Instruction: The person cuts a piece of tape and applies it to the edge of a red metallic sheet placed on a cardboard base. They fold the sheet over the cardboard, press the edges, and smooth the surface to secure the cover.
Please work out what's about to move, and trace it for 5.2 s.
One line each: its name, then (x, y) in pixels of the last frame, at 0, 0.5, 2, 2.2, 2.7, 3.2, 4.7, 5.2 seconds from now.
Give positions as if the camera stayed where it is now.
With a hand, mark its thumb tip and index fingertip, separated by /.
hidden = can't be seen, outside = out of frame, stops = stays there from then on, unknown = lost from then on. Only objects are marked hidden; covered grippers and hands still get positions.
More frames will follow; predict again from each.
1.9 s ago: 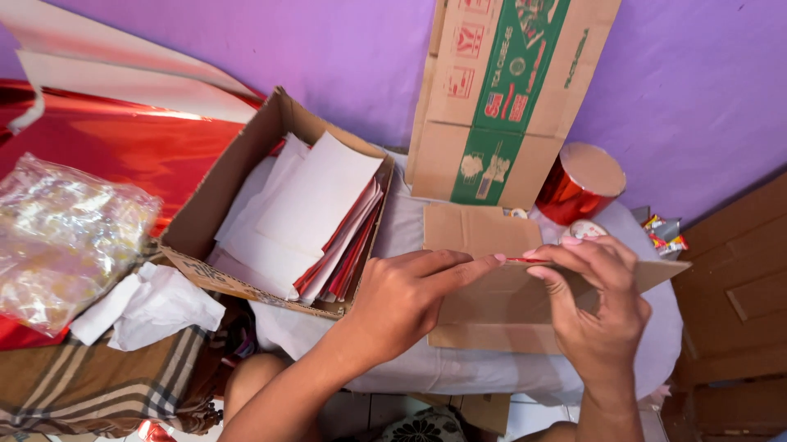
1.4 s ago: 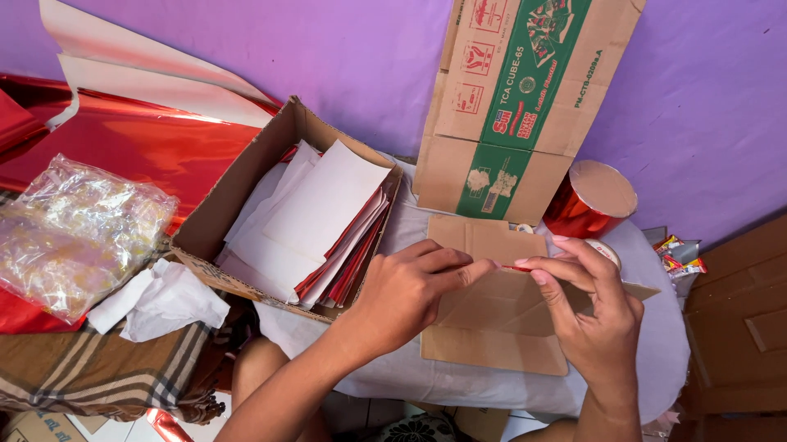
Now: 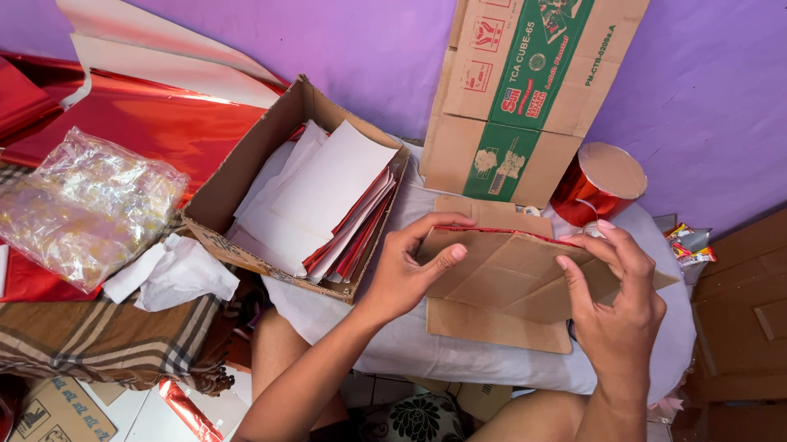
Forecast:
cardboard panel covered with red foil: (523, 273) (536, 272) (516, 280) (512, 264) (518, 253) (515, 255) (533, 253) (520, 255)
left hand: (465, 247)/(472, 227) (470, 263)/(445, 282) (476, 270)/(464, 266) (469, 243)/(470, 248) (480, 243)/(468, 230) (471, 252)/(461, 238) (505, 248)/(495, 232) (505, 250)/(498, 238)
right hand: (565, 256)/(604, 229) (592, 245)/(640, 244) (507, 279)/(565, 251) (496, 252)/(542, 229) (540, 244)/(584, 223) (534, 276)/(539, 271) (565, 259)/(572, 253) (527, 258)/(544, 257)

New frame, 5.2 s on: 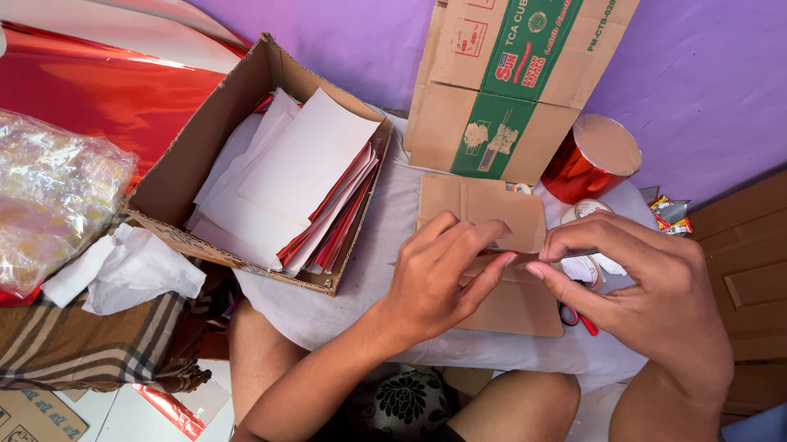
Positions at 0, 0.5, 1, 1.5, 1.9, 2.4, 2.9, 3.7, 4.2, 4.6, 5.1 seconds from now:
cardboard panel covered with red foil: (526, 258) (522, 259) (519, 263) (524, 277) (503, 286) (502, 288) (515, 283) (501, 237) (478, 238) stops
left hand: (508, 251)/(500, 238) (506, 257)/(506, 238) (502, 258)/(505, 243) (520, 287)/(510, 274) (537, 354)/(519, 306) (522, 316)/(523, 305) (451, 282)/(512, 282) (456, 275)/(462, 281) (440, 311)/(446, 297) (434, 323)/(447, 296) (434, 327)/(447, 299)
right hand: (533, 261)/(554, 261) (528, 258)/(552, 255) (528, 256)/(554, 254) (535, 267)/(541, 270) (522, 298)/(528, 299) (515, 300)/(521, 308) (520, 316)/(514, 287) (514, 289)/(491, 268) (475, 342)/(462, 330) (465, 360)/(459, 340) (464, 357)/(460, 353)

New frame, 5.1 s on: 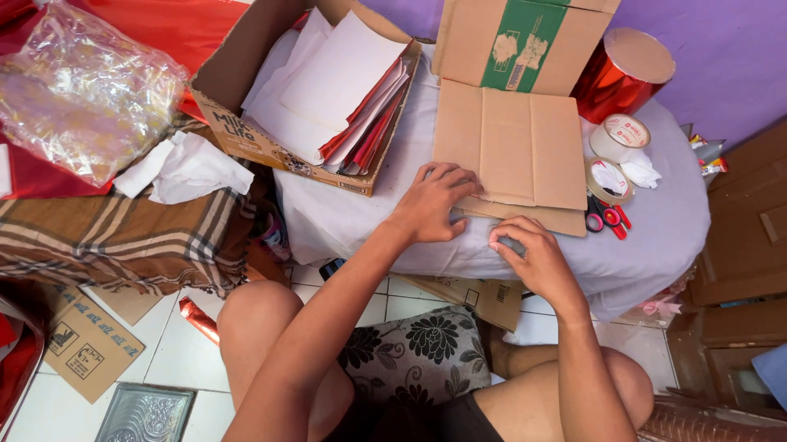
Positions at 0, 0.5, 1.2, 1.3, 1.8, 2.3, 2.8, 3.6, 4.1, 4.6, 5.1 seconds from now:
cardboard panel covered with red foil: (509, 145) (509, 145) (511, 140) (510, 137) (512, 132) (514, 128) (513, 131) (512, 132) (510, 131) (509, 137) (506, 136)
left hand: (465, 224)/(477, 197) (439, 192)/(463, 162) (441, 190)/(465, 173) (443, 191)/(469, 171) (468, 163)/(478, 153) (463, 149)/(478, 143) (461, 152)/(478, 146) (468, 166)/(474, 158) (471, 149)/(472, 149) (454, 165)/(465, 136) (450, 167)/(461, 125)
right hand: (494, 245)/(491, 240) (508, 237)/(503, 241) (492, 179)/(492, 171) (496, 173)/(496, 172) (488, 183)/(498, 173) (479, 170)/(490, 164) (477, 163)/(488, 163) (489, 164)/(489, 166) (482, 166)/(481, 164) (471, 177)/(473, 166) (470, 177)/(473, 158)

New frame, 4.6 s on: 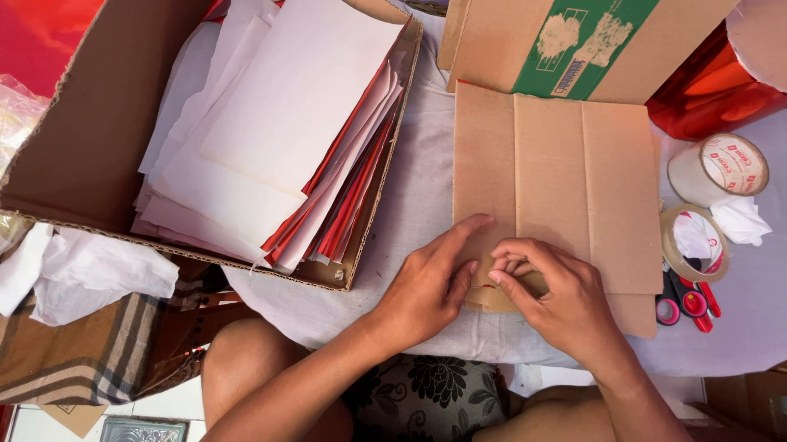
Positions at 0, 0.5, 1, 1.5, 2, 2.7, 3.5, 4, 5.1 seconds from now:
cardboard panel covered with red foil: (553, 190) (549, 189) (550, 198) (550, 197) (546, 198) (545, 196) (545, 202) (543, 198) (552, 207)
left hand: (470, 264)/(490, 220) (464, 269)/(483, 207) (476, 267)/(490, 228) (496, 287)/(477, 241) (498, 296)/(480, 239) (494, 298)/(477, 244) (470, 347)/(514, 273) (481, 360)/(530, 308) (529, 368)/(541, 335)
right hand: (496, 274)/(499, 258) (493, 269)/(500, 244) (571, 253)/(558, 246) (554, 325)/(543, 314) (502, 387)/(503, 342) (528, 358)/(533, 363) (493, 363)/(500, 362) (551, 356)/(554, 357) (550, 380)/(560, 351)

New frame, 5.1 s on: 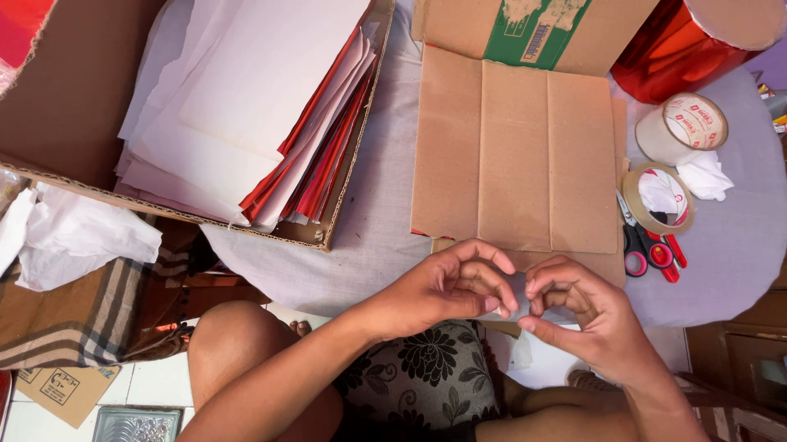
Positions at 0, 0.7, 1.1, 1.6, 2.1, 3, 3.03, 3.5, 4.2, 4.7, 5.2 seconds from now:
cardboard panel covered with red foil: (515, 155) (515, 155) (522, 152) (530, 160) (639, 329) (487, 368) (485, 366) (463, 355) (463, 350) (486, 344) (511, 346)
left hand: (498, 306)/(509, 275) (500, 311)/(518, 284) (464, 265)/(488, 232) (462, 226)/(478, 217) (553, 399)/(530, 355) (485, 319)/(487, 318) (486, 318)/(484, 319) (474, 305)/(479, 304) (482, 308)/(475, 308) (476, 321)/(477, 316) (466, 333)/(485, 335)
right hand: (523, 326)/(531, 297) (530, 318)/(529, 310) (585, 266)/(589, 245) (543, 259)/(579, 219) (696, 369)/(700, 347) (556, 307)/(554, 308) (552, 308)/(550, 307) (526, 316)/(529, 309) (513, 305)/(519, 294) (509, 310)/(516, 295) (507, 328)/(510, 331)

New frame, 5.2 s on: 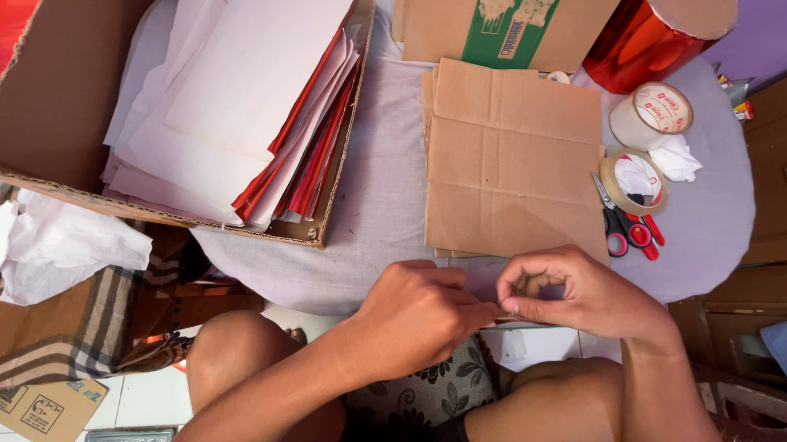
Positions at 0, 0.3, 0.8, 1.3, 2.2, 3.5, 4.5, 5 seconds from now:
cardboard panel covered with red foil: (507, 322) (524, 332) (508, 269) (517, 223) (527, 175) (483, 214) (477, 225) (462, 226)
left hand: (463, 315)/(481, 315) (497, 331)/(509, 323) (446, 223)/(454, 197) (423, 211)/(432, 179) (433, 203)/(425, 167) (434, 148)/(441, 105) (436, 212)/(430, 213) (349, 192)/(343, 184)
right hand: (501, 307)/(505, 310) (500, 324)/(505, 299) (580, 228)/(623, 157) (595, 220)/(629, 178) (585, 228)/(604, 169) (574, 261)/(566, 240) (468, 226)/(455, 184) (388, 203)/(376, 172)

